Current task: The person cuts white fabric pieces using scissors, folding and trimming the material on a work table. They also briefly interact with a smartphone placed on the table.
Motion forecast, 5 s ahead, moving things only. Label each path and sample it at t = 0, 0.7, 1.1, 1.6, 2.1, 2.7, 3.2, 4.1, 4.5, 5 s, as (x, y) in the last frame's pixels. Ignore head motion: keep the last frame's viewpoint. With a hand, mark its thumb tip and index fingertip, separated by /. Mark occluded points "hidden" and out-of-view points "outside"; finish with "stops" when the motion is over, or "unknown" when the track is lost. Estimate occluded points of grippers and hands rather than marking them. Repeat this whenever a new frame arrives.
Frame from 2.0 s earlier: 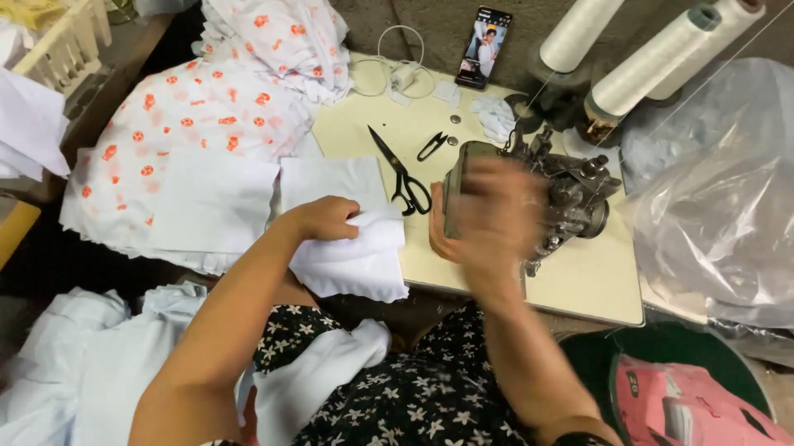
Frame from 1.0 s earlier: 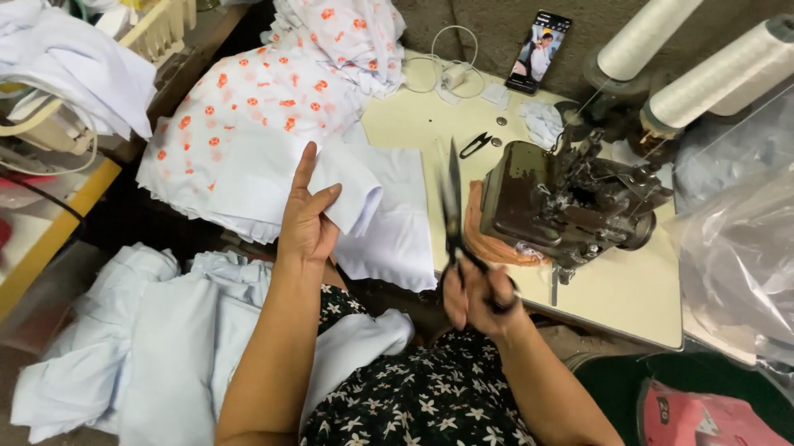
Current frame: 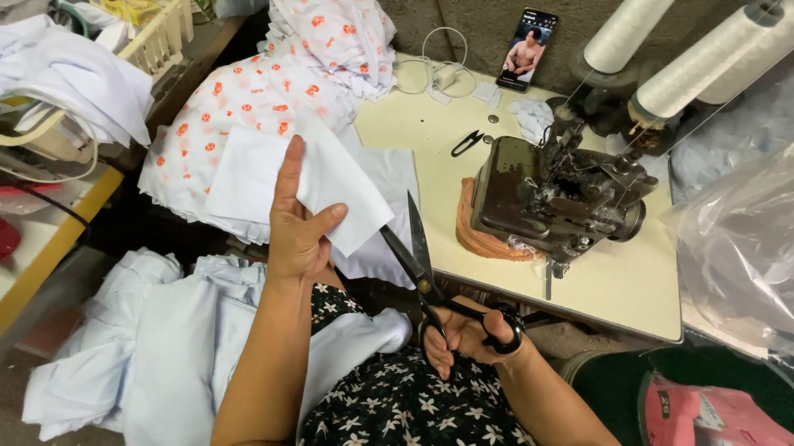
large black scissors: (424, 285) (434, 278) (428, 286) (447, 286) (446, 298) (450, 312) (471, 309) (487, 308) (478, 306) (499, 315)
small white fabric piece: (340, 186) (360, 193) (352, 185) (381, 190) (384, 189) (391, 199) (405, 204) (420, 213) (425, 211) (445, 230)
left hand: (345, 208)/(299, 144) (368, 230)/(319, 149) (365, 226)/(311, 143) (395, 247)/(341, 151) (381, 224)/(347, 156) (397, 242)/(352, 153) (401, 250)/(368, 162) (423, 246)/(390, 165) (424, 248)/(385, 159) (441, 266)/(407, 179)
right hand: (498, 315)/(443, 349) (515, 313)/(448, 344) (475, 333)/(461, 351) (524, 333)/(458, 349) (497, 348)/(466, 360) (490, 338)/(465, 374) (520, 351)/(459, 362) (519, 335)/(453, 348) (492, 333)/(461, 352) (523, 339)/(461, 330)

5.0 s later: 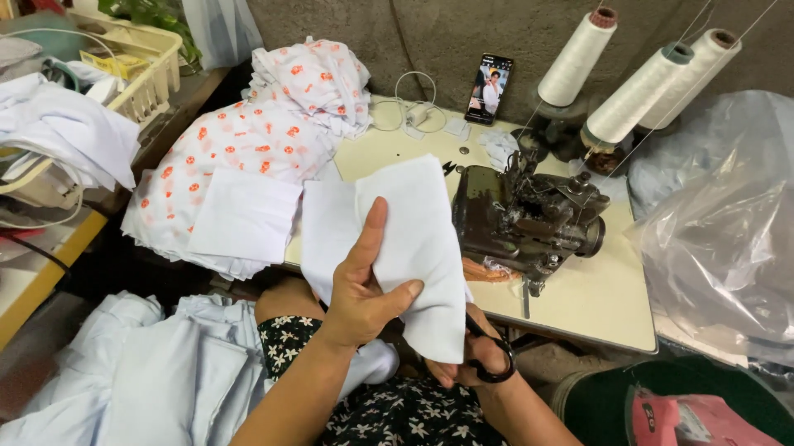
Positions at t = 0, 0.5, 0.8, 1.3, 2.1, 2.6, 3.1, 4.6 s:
large black scissors: (474, 330) (474, 315) (461, 305) (406, 233) (409, 203) stops
small white fabric piece: (418, 251) (419, 272) (414, 275) (363, 307) (468, 361) (702, 291) (621, 295) (617, 300)
small white fabric piece: (246, 216) (246, 216) (246, 216) (246, 216) (246, 216) (246, 216) (249, 213) (347, 226)
left hand: (416, 285)/(380, 206) (416, 301)/(392, 225) (407, 302)/(390, 227) (363, 335)/(354, 276) (463, 361)/(459, 284) (439, 377)/(451, 337) (237, 226)/(218, 217) (310, 253)/(306, 240)
right hand: (497, 351)/(440, 348) (501, 328)/(424, 292) (465, 346)/(463, 346) (403, 251)/(413, 262) (489, 338)/(482, 332) (708, 292)/(724, 306) (615, 327)/(634, 339) (401, 225)/(396, 215)

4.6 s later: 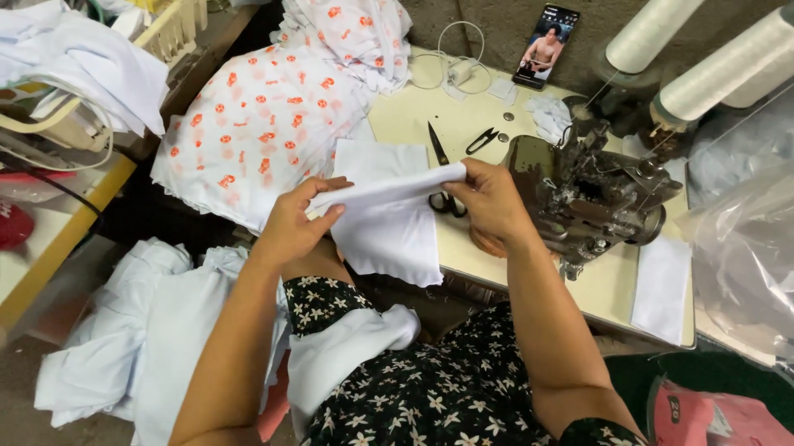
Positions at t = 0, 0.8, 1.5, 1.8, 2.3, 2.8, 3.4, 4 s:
large black scissors: (444, 164) (444, 164) (444, 164) (444, 164) (444, 166) (453, 161) (436, 291) (428, 273)
small white fabric piece: (387, 190) (391, 226) (398, 225) (402, 222) (399, 226) (342, 214) (342, 184) (369, 198)
left hand: (345, 214)/(342, 201) (347, 214)/(342, 220) (375, 219)/(373, 201) (405, 232)/(398, 206) (390, 231)/(386, 214) (336, 203)/(301, 158) (344, 186)/(305, 135) (378, 230)/(332, 150)
right hand: (443, 192)/(438, 180) (432, 221)/(440, 221) (430, 223)/(445, 214) (407, 240)/(421, 207) (447, 198)/(453, 189) (440, 167)/(441, 188) (498, 332)/(453, 348) (496, 312)/(442, 334)

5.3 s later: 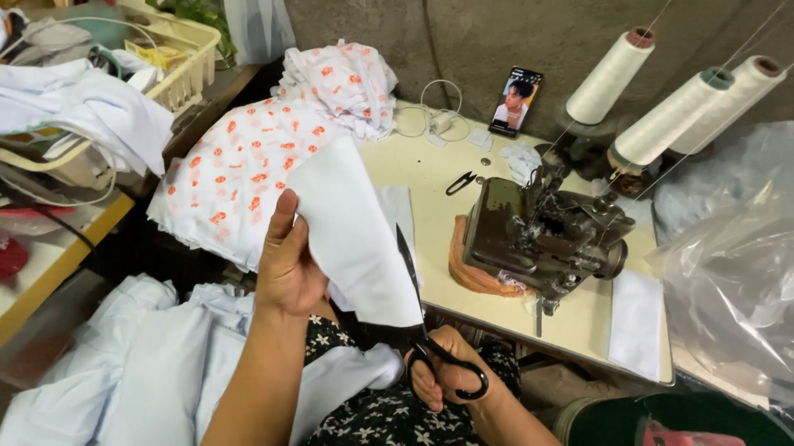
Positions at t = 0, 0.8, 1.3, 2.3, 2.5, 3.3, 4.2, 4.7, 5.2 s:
large black scissors: (419, 333) (439, 348) (471, 347) (486, 335) (489, 336) (487, 339) (483, 327) (458, 279) (424, 204)
small white fabric piece: (356, 233) (378, 238) (413, 247) (437, 271) (440, 274) (442, 280) (447, 281) (410, 279) (355, 306)
left hand: (300, 222)/(288, 195) (338, 247)/(334, 212) (398, 272)/(384, 195) (419, 278)/(399, 213) (396, 243)/(387, 204) (386, 240)/(410, 250) (423, 275)/(440, 237) (384, 271)/(402, 233) (351, 317)/(362, 289)
right hand: (447, 373)/(431, 384) (481, 394)/(446, 397) (487, 395)/(424, 361) (501, 370)/(445, 358) (529, 383)/(478, 369) (528, 395)/(476, 375) (521, 365)/(459, 336) (455, 296)/(442, 306) (415, 228)/(426, 232)

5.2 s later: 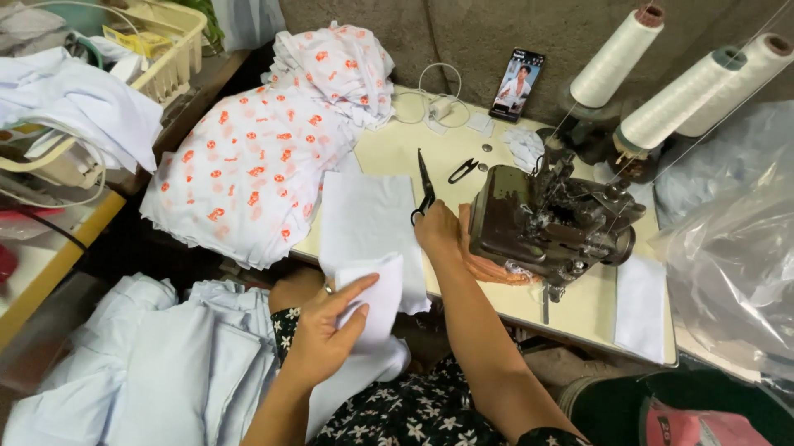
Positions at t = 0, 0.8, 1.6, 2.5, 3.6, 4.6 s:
small white fabric piece: (371, 299) (609, 384) (652, 304) stops
larger white fabric piece: (370, 229) (370, 229) (370, 229) (368, 251) (361, 244) (393, 220)
left hand: (363, 309)/(373, 279) (510, 368)/(513, 325) (367, 284)/(357, 267) (343, 298)/(329, 293) (305, 182)/(301, 164) (396, 214)/(392, 194)
right hand: (419, 215)/(430, 219) (614, 383)/(604, 369) (658, 330)/(696, 325) (372, 231)/(397, 201) (449, 297)/(461, 280) (441, 311)/(452, 287)

